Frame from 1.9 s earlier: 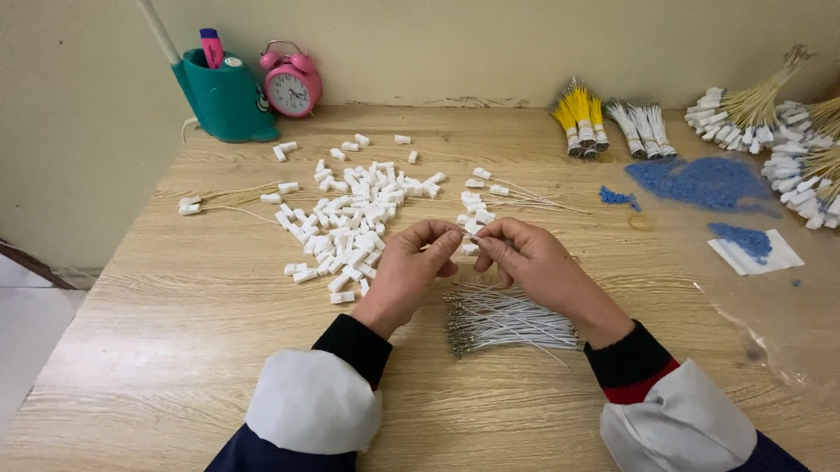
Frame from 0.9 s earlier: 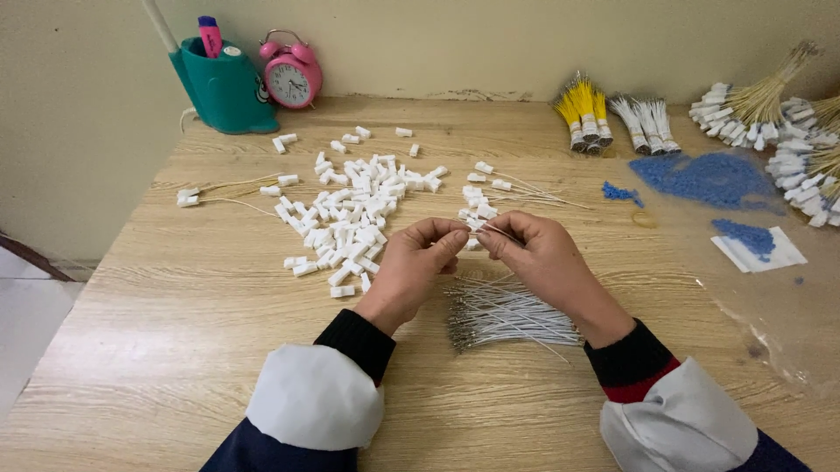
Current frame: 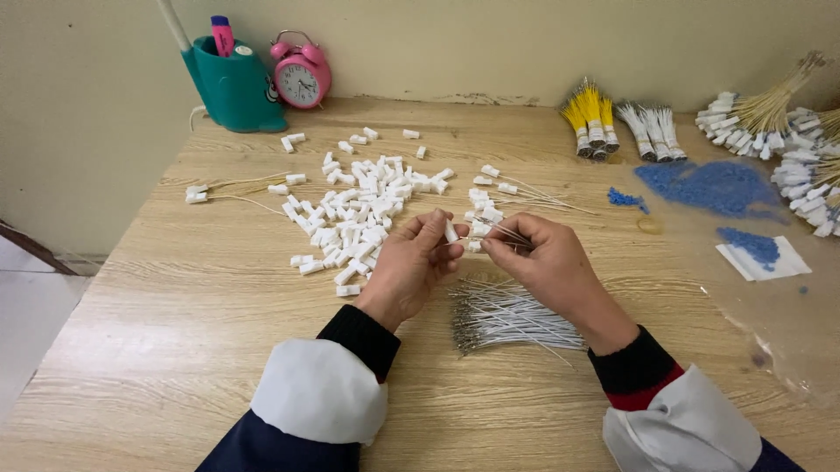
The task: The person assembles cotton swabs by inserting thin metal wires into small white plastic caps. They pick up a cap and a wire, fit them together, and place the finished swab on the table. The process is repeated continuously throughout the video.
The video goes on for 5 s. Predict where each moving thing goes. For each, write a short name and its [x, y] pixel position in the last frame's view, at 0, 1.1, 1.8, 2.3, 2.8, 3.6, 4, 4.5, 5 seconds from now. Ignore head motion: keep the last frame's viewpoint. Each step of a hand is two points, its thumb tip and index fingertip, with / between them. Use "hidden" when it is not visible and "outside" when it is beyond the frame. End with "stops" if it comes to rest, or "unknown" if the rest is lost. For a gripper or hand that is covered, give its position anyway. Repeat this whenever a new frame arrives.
small white plastic cap: [450, 232] [459, 229] [468, 236] [464, 235] [481, 225] hidden hidden hidden hidden
thin white wire: hidden hidden hidden hidden hidden [497, 228] [470, 248] [475, 240] [477, 236]
left hand: [440, 211]/[451, 218] [446, 232]/[459, 208] [457, 241]/[466, 211] [446, 233]/[453, 202] [376, 275]/[383, 259] [444, 243]/[447, 230] [465, 250]/[466, 243] [462, 245]/[460, 240] [456, 242]/[460, 241]
right hand: [489, 245]/[486, 237] [499, 235]/[495, 231] [495, 238]/[490, 233] [493, 238]/[488, 230] [500, 228]/[491, 220] [495, 236]/[486, 233] [472, 252]/[464, 257] [478, 246]/[471, 241] [479, 243]/[473, 235]

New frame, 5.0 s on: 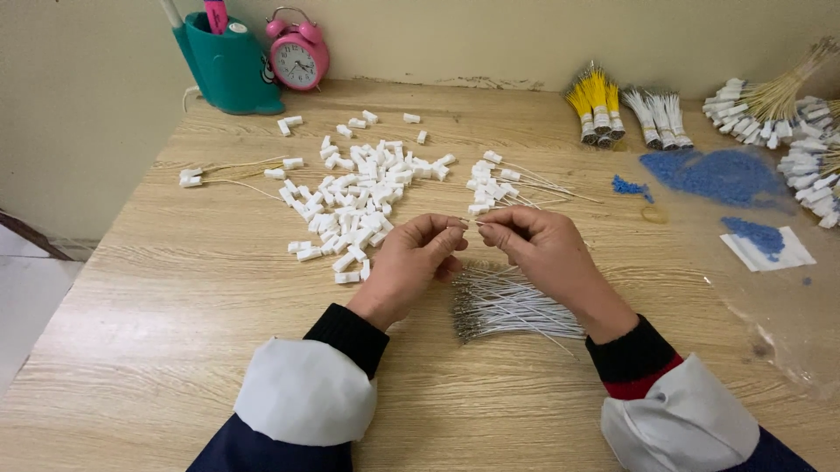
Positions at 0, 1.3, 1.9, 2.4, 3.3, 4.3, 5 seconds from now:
small white plastic cap: hidden [449, 222] [456, 227] [458, 229] [465, 231] [487, 217] [484, 216]
thin white wire: [480, 223] [499, 219] [500, 221] [501, 222] [499, 229] [512, 213] hidden
left hand: [459, 229]/[463, 228] [452, 230]/[458, 206] [445, 228]/[457, 217] [447, 225]/[458, 217] [454, 227]/[463, 220] [371, 264]/[369, 249] [439, 245]/[452, 216]
right hand: [483, 229]/[476, 222] [492, 228]/[488, 223] [496, 228]/[491, 224] [494, 231]/[489, 223] [491, 233]/[484, 227] [513, 215]/[510, 208] [493, 224]/[489, 224]

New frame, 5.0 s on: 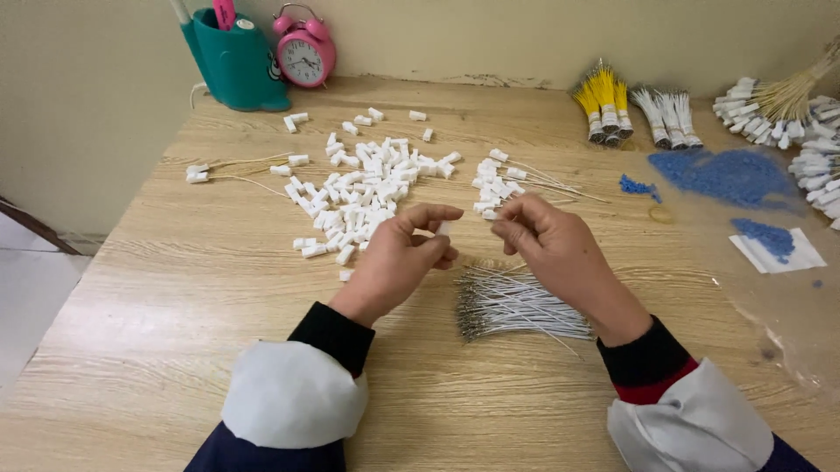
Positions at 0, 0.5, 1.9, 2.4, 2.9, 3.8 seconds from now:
small white plastic cap: [444, 228] hidden [451, 230] [456, 232] [459, 235] [462, 235]
thin white wire: [496, 222] [477, 233] [487, 229] [484, 233] stops
left hand: [444, 243]/[457, 214] [464, 239]/[466, 230] [461, 241]/[451, 212] [462, 243]/[456, 215] [464, 245]/[460, 218] [467, 241]/[463, 216]
right hand: [498, 222]/[494, 222] [485, 239]/[482, 235] [496, 229]/[492, 229] [492, 231]/[490, 234] [488, 234]/[486, 237] [485, 235]/[484, 242]

